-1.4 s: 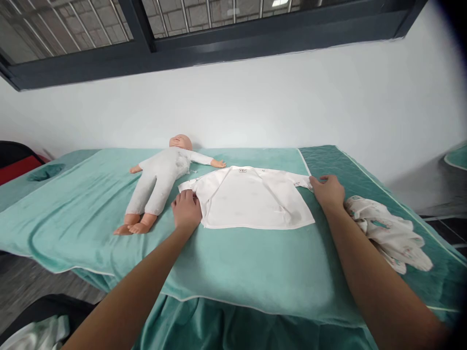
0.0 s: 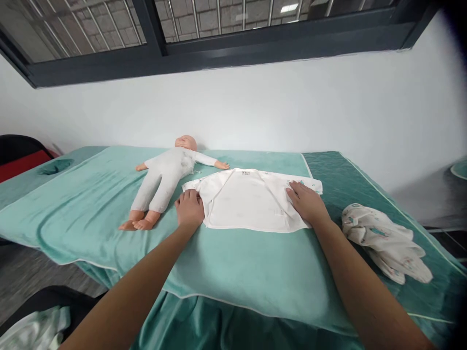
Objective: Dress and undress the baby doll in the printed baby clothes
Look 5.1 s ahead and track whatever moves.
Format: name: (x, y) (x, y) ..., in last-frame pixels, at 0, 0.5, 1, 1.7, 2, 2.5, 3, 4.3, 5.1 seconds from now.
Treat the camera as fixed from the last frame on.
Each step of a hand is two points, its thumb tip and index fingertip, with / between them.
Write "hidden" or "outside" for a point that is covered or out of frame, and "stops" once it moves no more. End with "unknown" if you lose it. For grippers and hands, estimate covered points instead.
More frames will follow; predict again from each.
baby doll: (172, 168) (172, 168) (172, 168) (172, 168) (172, 171) (235, 177) (256, 183) (262, 178) (263, 187)
printed baby shirt: (251, 200) (251, 200) (251, 200) (251, 200) (251, 200) (251, 200) (251, 200) (229, 204) (227, 202)
left hand: (198, 198)/(199, 196) (196, 200)/(198, 195) (202, 221)/(202, 219) (145, 181)/(144, 178) (154, 169)/(164, 176) (217, 178)/(224, 180) unknown
right hand: (288, 190)/(287, 183) (299, 217)/(301, 204) (245, 222)/(240, 209) (184, 155)/(198, 145) (176, 147)/(184, 149) (231, 143)/(238, 143) (249, 150)/(260, 148) (217, 171)/(228, 172) (230, 169)/(233, 164)

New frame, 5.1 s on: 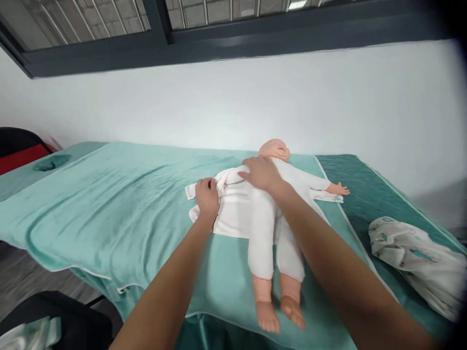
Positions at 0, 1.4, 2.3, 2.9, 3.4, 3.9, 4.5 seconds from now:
baby doll: (278, 193) (267, 192) (255, 171) (257, 166) (257, 167) (253, 173) (253, 173)
printed baby shirt: (236, 206) (278, 210) (290, 216) (293, 210) (291, 208) (308, 202) (319, 201)
left hand: (215, 179)/(218, 182) (271, 161)/(262, 166) (297, 181)/(302, 174) (292, 178)/(299, 174) (288, 175)/(297, 174) (290, 179)/(291, 178) (286, 176)/(288, 169)
right hand: (242, 171)/(245, 166) (281, 183)/(280, 174) (273, 186)/(267, 174) (300, 186)/(294, 187) (313, 179)/(315, 183) (350, 162)/(337, 164) (342, 161)/(321, 161)

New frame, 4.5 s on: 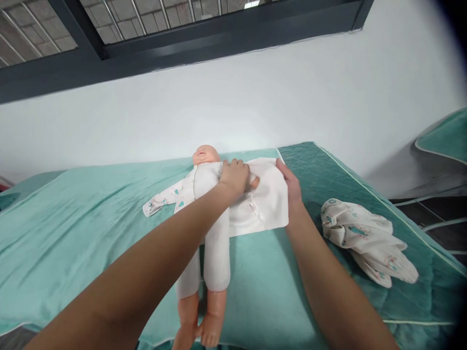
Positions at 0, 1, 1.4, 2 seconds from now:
baby doll: (207, 183) (206, 212) stops
printed baby shirt: (247, 208) (214, 201) (219, 200) (216, 197)
left hand: (243, 179)/(244, 171) (206, 162)/(208, 155) (184, 194)/(187, 187) (182, 237)/(181, 218)
right hand: (275, 160)/(261, 162) (236, 210)/(221, 197) (230, 195)/(225, 186) (240, 234)/(235, 219)

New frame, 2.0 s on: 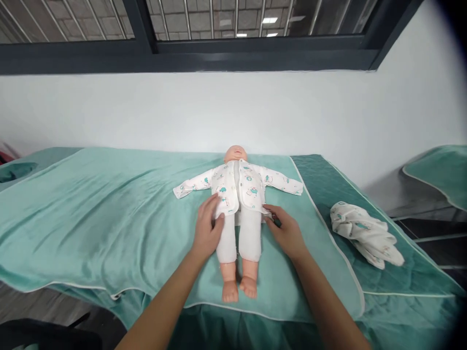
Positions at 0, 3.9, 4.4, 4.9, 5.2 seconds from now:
left hand: (222, 214)/(222, 198) outside unknown

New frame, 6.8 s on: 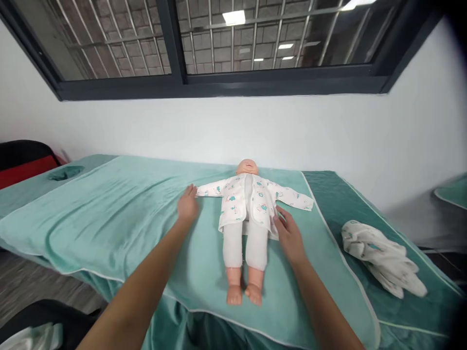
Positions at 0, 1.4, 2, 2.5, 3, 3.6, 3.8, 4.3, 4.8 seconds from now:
baby doll: (247, 211) (254, 192) (252, 196) stops
printed baby shirt: (250, 199) (257, 186) (255, 188) (256, 189) (256, 190) (274, 197) (276, 198) (276, 197) (225, 201)
printed baby pants: (379, 256) (379, 256) (379, 256) (379, 256) (379, 256) (379, 256) (379, 256) (356, 236) (308, 234)
left hand: (191, 201)/(196, 188) (238, 188)/(239, 185) (232, 205)/(230, 192) (232, 210)/(233, 207) (228, 211)/(228, 206) (211, 195)/(217, 203) (214, 197)/(218, 208) (219, 201)/(215, 212) (255, 259)/(253, 245)
right hand: (274, 218)/(275, 208) (273, 191)/(267, 187) (278, 202)/(276, 195) (280, 217)/(281, 208) (282, 222)/(279, 210) (304, 206)/(297, 206) (301, 210)/(298, 212) (363, 257)/(349, 235) (328, 245)/(319, 236)

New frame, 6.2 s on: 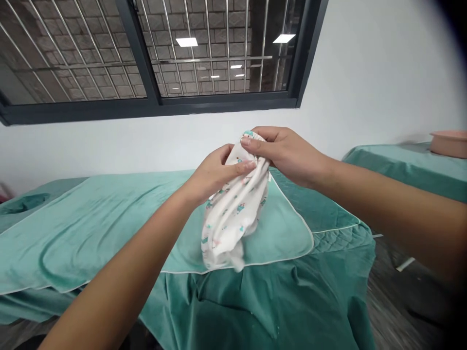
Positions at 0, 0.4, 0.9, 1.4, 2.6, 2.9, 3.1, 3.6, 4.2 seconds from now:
printed baby pants: (235, 202) (243, 196) (245, 211) (245, 214) (244, 219) (252, 213) (245, 220) (244, 224) (247, 207)
left hand: (254, 162)/(250, 156) (235, 160)/(229, 161) (251, 190)/(248, 185) (254, 184)/(257, 187) (246, 207)/(248, 205) (250, 205)/(251, 202) (243, 204)/(242, 204) (246, 216)/(247, 215) (250, 195)/(249, 197)
right hand: (242, 141)/(245, 154) (245, 150)/(249, 161) (244, 167)/(250, 177) (247, 172)/(244, 180) (249, 195)/(242, 192) (257, 191)/(250, 194) (252, 206)/(249, 207) (250, 209)/(248, 212) (253, 195)/(250, 193)

